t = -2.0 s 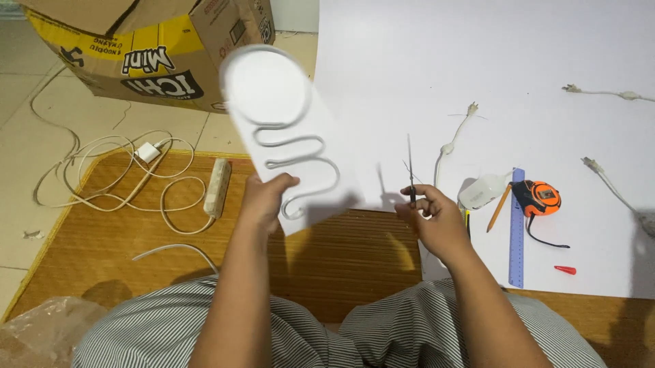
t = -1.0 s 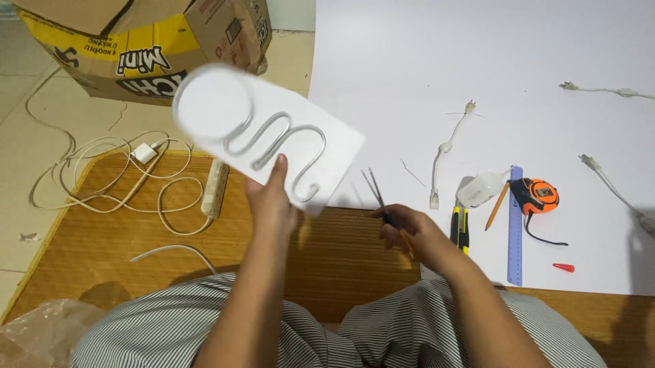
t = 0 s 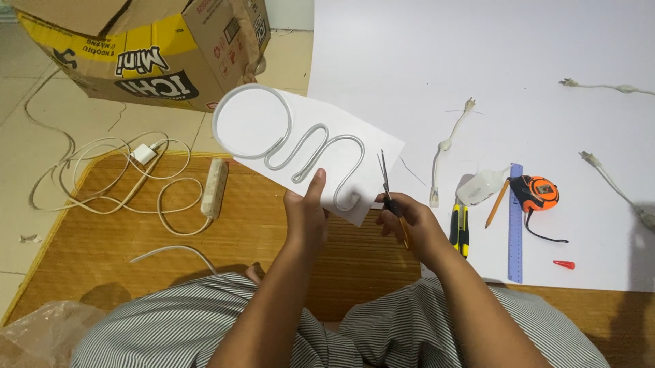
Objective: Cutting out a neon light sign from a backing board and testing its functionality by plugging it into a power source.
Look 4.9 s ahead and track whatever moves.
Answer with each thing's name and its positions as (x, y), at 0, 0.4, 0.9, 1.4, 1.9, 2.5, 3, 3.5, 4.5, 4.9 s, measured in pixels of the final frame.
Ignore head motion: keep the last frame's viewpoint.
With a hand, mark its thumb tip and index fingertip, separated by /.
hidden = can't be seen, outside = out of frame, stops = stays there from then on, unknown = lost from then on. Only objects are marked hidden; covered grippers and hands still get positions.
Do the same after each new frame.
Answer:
left hand: (319, 172)/(314, 167) (318, 169)/(310, 173) (323, 173)/(319, 170) (319, 172)/(313, 166) (320, 166)/(308, 161) (328, 171)/(310, 165) (328, 171)/(310, 164) (331, 174)/(313, 166) (340, 176)/(325, 163) (338, 174)/(324, 163)
right hand: (382, 209)/(375, 198) (378, 218)/(379, 203) (379, 219)/(382, 200) (391, 215)/(382, 195) (394, 213)/(387, 191) (391, 222)/(389, 196) (383, 223)/(383, 200) (387, 228)/(383, 203) (387, 227)/(392, 213) (388, 222)/(397, 216)

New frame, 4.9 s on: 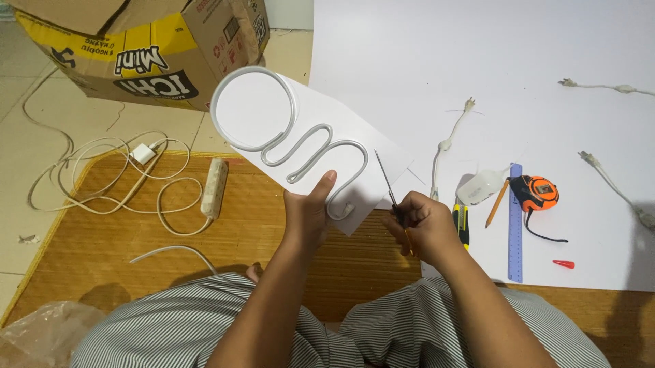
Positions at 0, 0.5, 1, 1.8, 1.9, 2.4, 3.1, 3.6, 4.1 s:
white backing board with neon tube sign: (305, 147) (311, 149) (319, 147) (323, 152) (324, 151) (319, 151) (328, 154) (332, 156) (327, 159)
left hand: (335, 174)/(322, 163) (339, 176)/(326, 165) (345, 182)/(331, 170) (348, 187)/(332, 168) (351, 189)/(335, 167) (346, 184)/(335, 168) (354, 195)/(339, 172) (357, 198)/(339, 175) (347, 194)/(331, 180)
right hand: (386, 221)/(394, 215) (386, 228)/(389, 221) (386, 228)/(390, 219) (385, 216)/(392, 191) (388, 216)/(395, 183) (380, 213)/(392, 208) (377, 209)/(393, 226) (376, 213)/(393, 219) (377, 200)/(390, 216)

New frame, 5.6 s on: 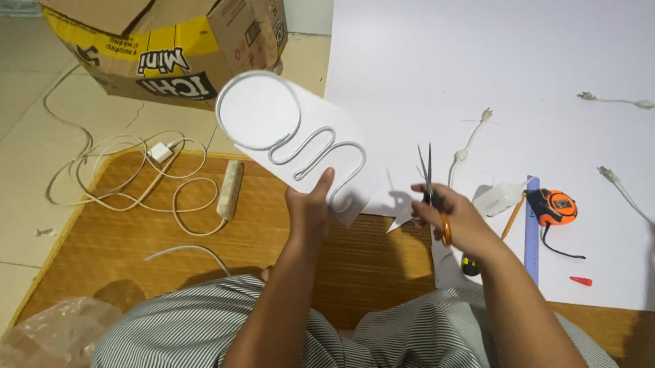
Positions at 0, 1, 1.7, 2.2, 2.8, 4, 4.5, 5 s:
white backing board with neon tube sign: (299, 145) (346, 159) (345, 160) (352, 161) (356, 163) (364, 170) (367, 178) (334, 175)
orange-handled scissors: (429, 191) (408, 210) (408, 209) (413, 210) (416, 209) (421, 202) (424, 200) (433, 181)
left hand: (332, 170)/(313, 164) (369, 192)/(350, 179) (366, 196)/(349, 175) (368, 202)/(354, 183) (370, 203)/(358, 188) (369, 215)/(361, 197) (372, 218)/(362, 200) (350, 197)/(334, 188)
right hand: (409, 202)/(414, 188) (390, 224)/(390, 202) (391, 221)/(396, 223) (399, 223)/(396, 222) (397, 224)/(402, 230) (407, 219)/(406, 213) (408, 204)/(411, 225) (419, 176)/(425, 188)

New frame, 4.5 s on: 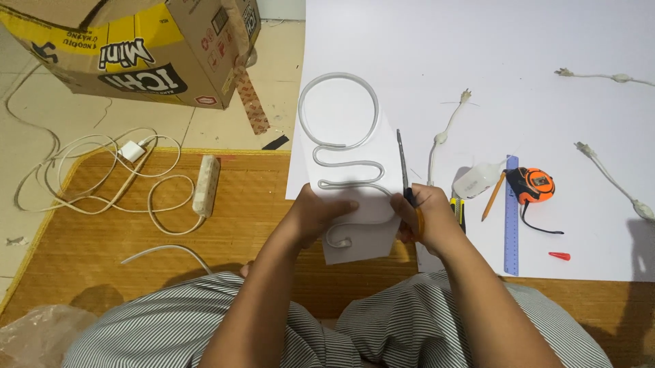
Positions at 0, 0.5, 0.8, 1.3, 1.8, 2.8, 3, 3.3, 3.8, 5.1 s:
white backing board with neon tube sign: (349, 169) (316, 167) (333, 156) (333, 162) (335, 158) (273, 155) (275, 158) (302, 161) (339, 171) (322, 158)
orange-handled scissors: (407, 188) (418, 168) (404, 172) (405, 203) (409, 204) (409, 173) (381, 186) (368, 205) (389, 186) (409, 190)
left hand: (355, 210)/(345, 192) (333, 189)/(318, 181) (343, 199)/(335, 179) (326, 214)/(323, 175) (324, 210)/(322, 174) (302, 168)/(301, 166) (307, 170)/(305, 168) (336, 181)/(334, 184) (369, 189)/(357, 177) (344, 182)/(331, 171)
right hand: (391, 194)/(396, 215) (403, 164)/(411, 175) (391, 186)/(389, 179) (403, 233)/(402, 214) (399, 231)/(400, 216) (390, 191)/(397, 178) (370, 211)/(376, 194) (357, 225)/(360, 214) (379, 202)/(376, 193) (399, 209)/(399, 203)

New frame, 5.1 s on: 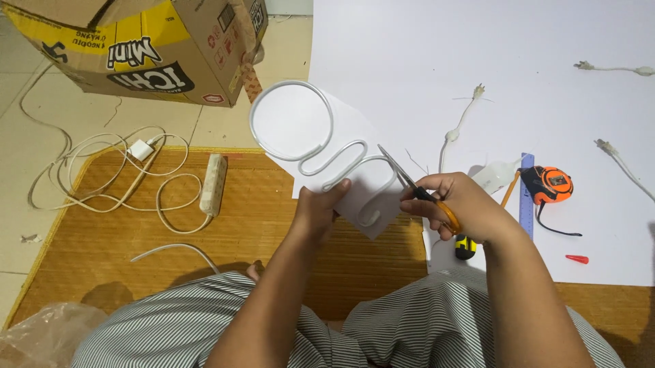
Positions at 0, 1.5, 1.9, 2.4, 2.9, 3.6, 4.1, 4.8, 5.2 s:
white backing board with neon tube sign: (327, 157) (329, 153) (326, 154) (340, 161) (337, 163) (347, 165) (344, 163) (350, 166) (352, 168)
orange-handled scissors: (417, 190) (395, 193) (396, 191) (400, 191) (394, 195) (401, 191) (398, 189) (403, 190) (406, 190)
left hand: (350, 181)/(337, 170) (338, 173)/(323, 169) (344, 176)/(324, 168) (359, 189)/(339, 178) (352, 190)/(336, 179) (357, 201)/(342, 180) (354, 190)/(338, 174) (356, 201)/(343, 176) (359, 205)/(345, 180)
right hand: (407, 210)/(406, 204) (380, 213)/(387, 214) (381, 213)/(388, 213) (381, 211)/(387, 208) (377, 209)/(389, 222) (386, 211)/(388, 209) (382, 199)/(392, 214) (384, 198)/(393, 214) (390, 194)/(396, 217)

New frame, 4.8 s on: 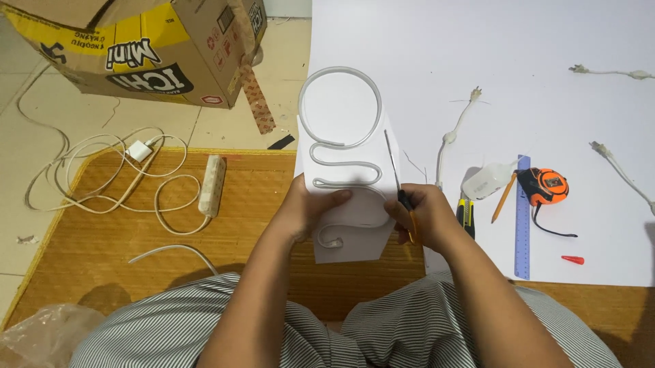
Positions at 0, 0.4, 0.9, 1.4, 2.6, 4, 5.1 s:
white backing board with neon tube sign: (347, 166) (349, 168) (355, 169) (364, 174) (346, 212) (280, 120) (315, 126)
orange-handled scissors: (400, 189) (403, 190) (407, 186) (416, 180) (446, 169) (367, 222) (368, 215)
left hand: (353, 201)/(340, 176) (356, 205)/(342, 180) (359, 206)/(345, 181) (362, 213)/(351, 186) (327, 217)/(325, 193) (258, 147)/(259, 140) (291, 146)/(295, 144)
right hand: (381, 198)/(391, 214) (387, 193)/(393, 216) (388, 191)/(397, 216) (403, 184)/(408, 208) (436, 154)/(425, 171) (361, 250)/(355, 228) (381, 238)/(379, 228)

